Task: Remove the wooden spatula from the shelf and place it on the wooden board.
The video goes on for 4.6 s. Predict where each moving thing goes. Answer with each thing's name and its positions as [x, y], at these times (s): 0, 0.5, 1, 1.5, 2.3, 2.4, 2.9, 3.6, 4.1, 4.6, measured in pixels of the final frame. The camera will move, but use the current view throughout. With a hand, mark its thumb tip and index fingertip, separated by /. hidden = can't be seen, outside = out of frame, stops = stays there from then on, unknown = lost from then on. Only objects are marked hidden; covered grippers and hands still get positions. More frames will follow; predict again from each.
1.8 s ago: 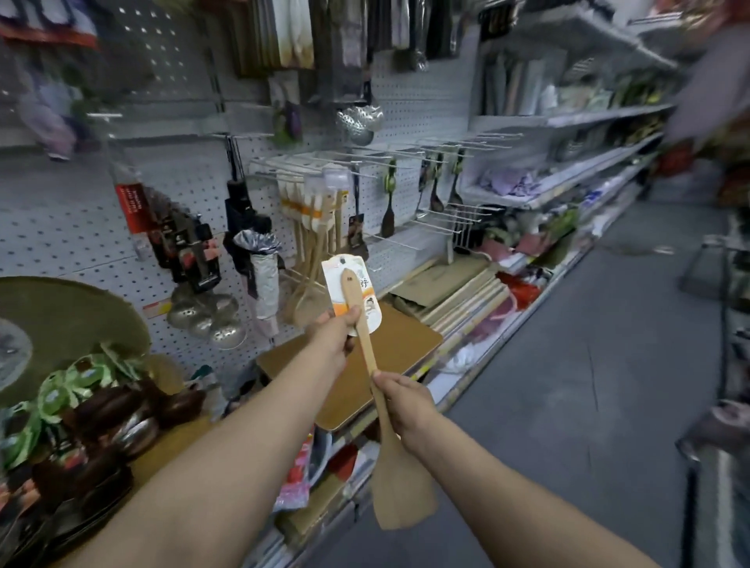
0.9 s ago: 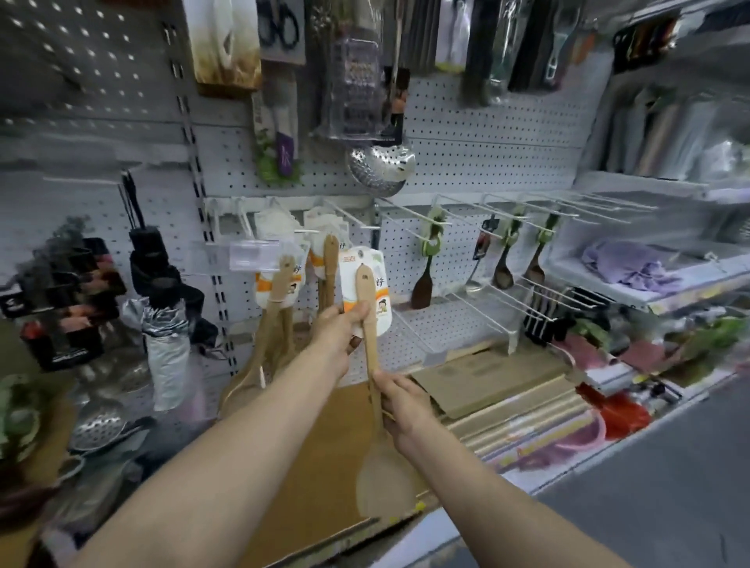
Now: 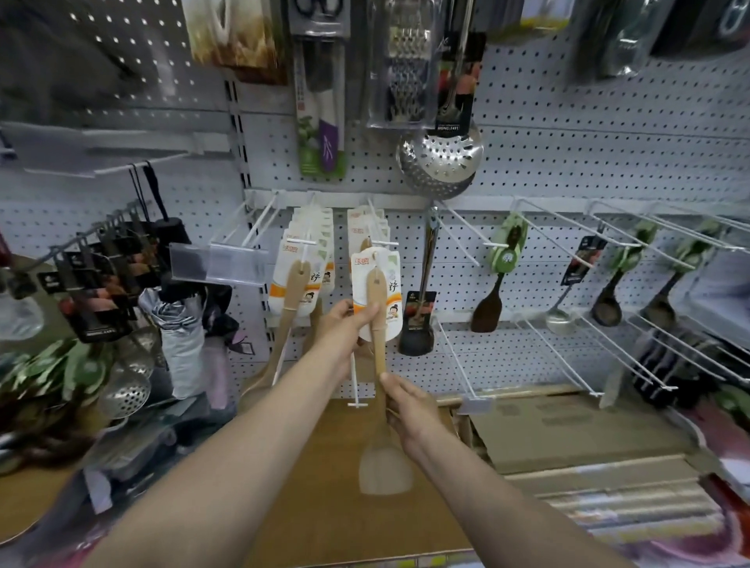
wooden spatula with card label: [380, 384] [372, 342] [368, 333] [363, 314] [363, 314] [363, 314] hidden hidden hidden hidden
left hand: [379, 305]/[374, 305] [369, 275]/[368, 276] [370, 274]/[365, 276] [322, 372]/[316, 377] outside outside outside outside outside outside
right hand: [377, 379]/[376, 379] [369, 339]/[367, 340] [364, 334]/[367, 334] [351, 389]/[355, 394] outside outside outside outside outside outside

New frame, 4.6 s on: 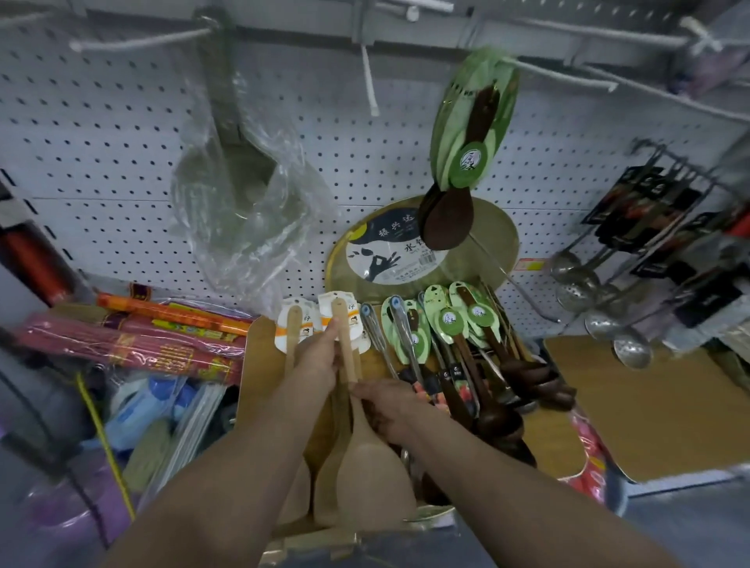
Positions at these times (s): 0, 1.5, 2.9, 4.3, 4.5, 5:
wooden spatula with card label: [357, 410] outside outside outside outside outside
left hand: [342, 319]/[347, 335] outside outside outside outside outside
right hand: [343, 395]/[345, 393] outside outside outside outside outside

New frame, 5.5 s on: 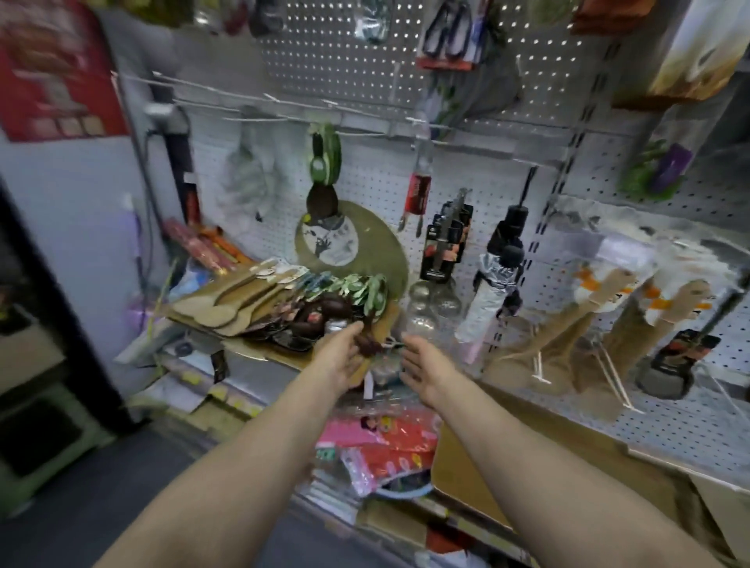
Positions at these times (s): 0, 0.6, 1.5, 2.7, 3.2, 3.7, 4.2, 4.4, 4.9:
wooden spatula with card label: hidden [246, 298] [246, 298] [249, 304] [249, 334] [293, 434] [460, 453] [526, 444] [652, 444]
left hand: [363, 326]/[363, 330] [216, 315]/[217, 327] [248, 267]/[250, 280] [270, 259]/[272, 267] [269, 271]/[270, 275] [336, 352]/[331, 350] [513, 373]/[506, 369] [584, 370]/[576, 365] [716, 361]/[706, 361]
right hand: [399, 336]/[397, 341] [239, 315]/[247, 321] [247, 278]/[254, 290] [241, 286]/[243, 288] [236, 316]/[238, 316] [295, 396]/[292, 402] [464, 420]/[461, 422] [534, 408]/[532, 411] [664, 414]/[660, 418]

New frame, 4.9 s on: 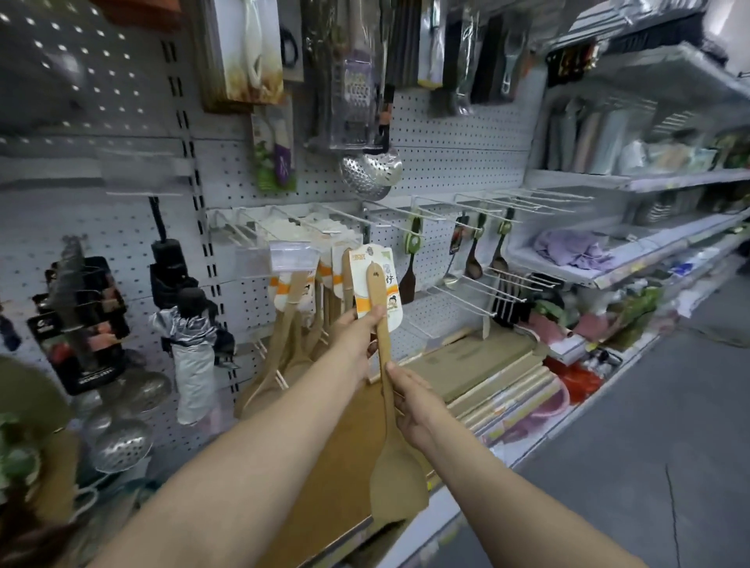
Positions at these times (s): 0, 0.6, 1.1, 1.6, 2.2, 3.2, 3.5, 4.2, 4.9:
wooden spatula with card label: [388, 392] [403, 365] [382, 360] [360, 358] [350, 352] [332, 321] [332, 321] [332, 321] hidden
left hand: [385, 308]/[381, 311] [389, 300]/[385, 302] [374, 294]/[371, 299] [358, 290]/[355, 294] [350, 285]/[347, 287] [339, 318]/[336, 322] [322, 342]/[310, 356] outside outside
right hand: [383, 367]/[382, 370] [401, 346]/[400, 353] [386, 341]/[380, 345] [370, 331]/[360, 343] [367, 316]/[352, 330] [375, 315]/[361, 331] [348, 337]/[339, 350] outside outside

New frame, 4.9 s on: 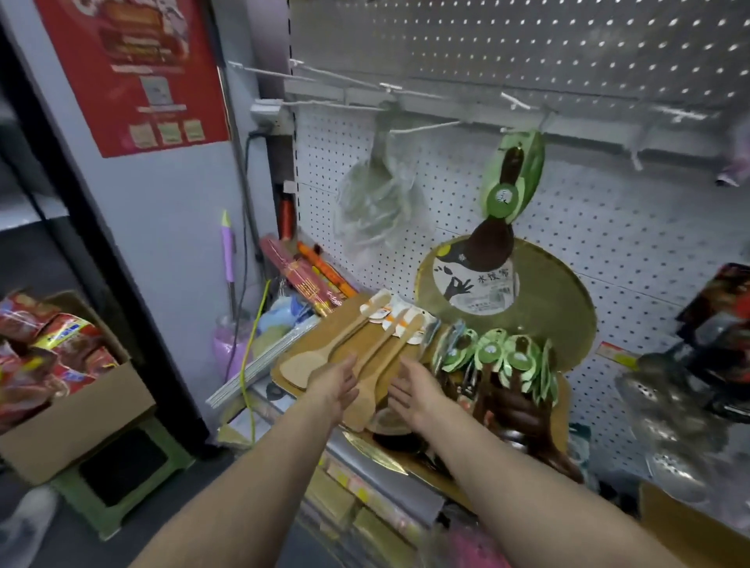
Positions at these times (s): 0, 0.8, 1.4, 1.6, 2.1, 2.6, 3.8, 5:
wooden spatula with card label: [379, 371] [379, 371] [370, 367] [376, 376] [449, 524] outside outside outside
left hand: [359, 353]/[355, 363] [380, 315]/[378, 319] [387, 311]/[389, 323] [398, 309]/[399, 323] [477, 399]/[467, 408] outside outside outside
right hand: [397, 356]/[394, 370] [372, 348]/[371, 357] [368, 345]/[367, 354] [371, 354]/[374, 361] [449, 477]/[444, 484] outside outside outside

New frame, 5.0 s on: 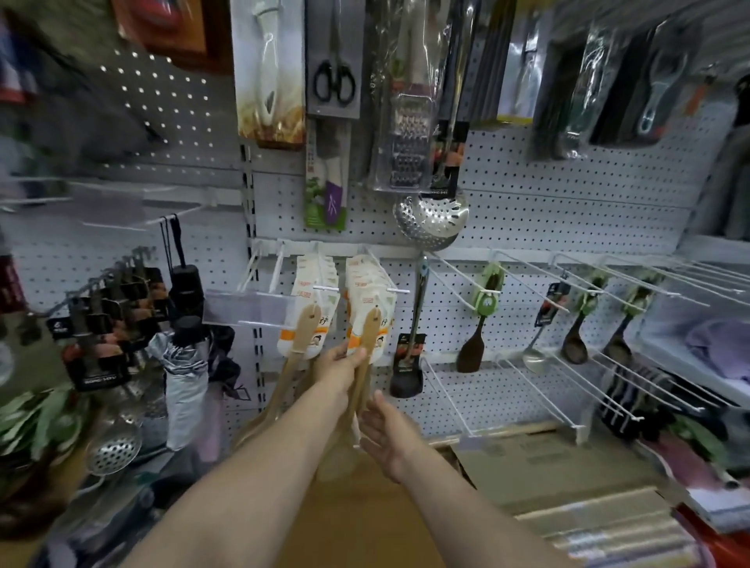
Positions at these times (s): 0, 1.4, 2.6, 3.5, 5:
left hand: [366, 351]/[361, 348] outside outside outside [318, 479]/[304, 485]
right hand: [370, 394]/[358, 406] outside outside outside outside

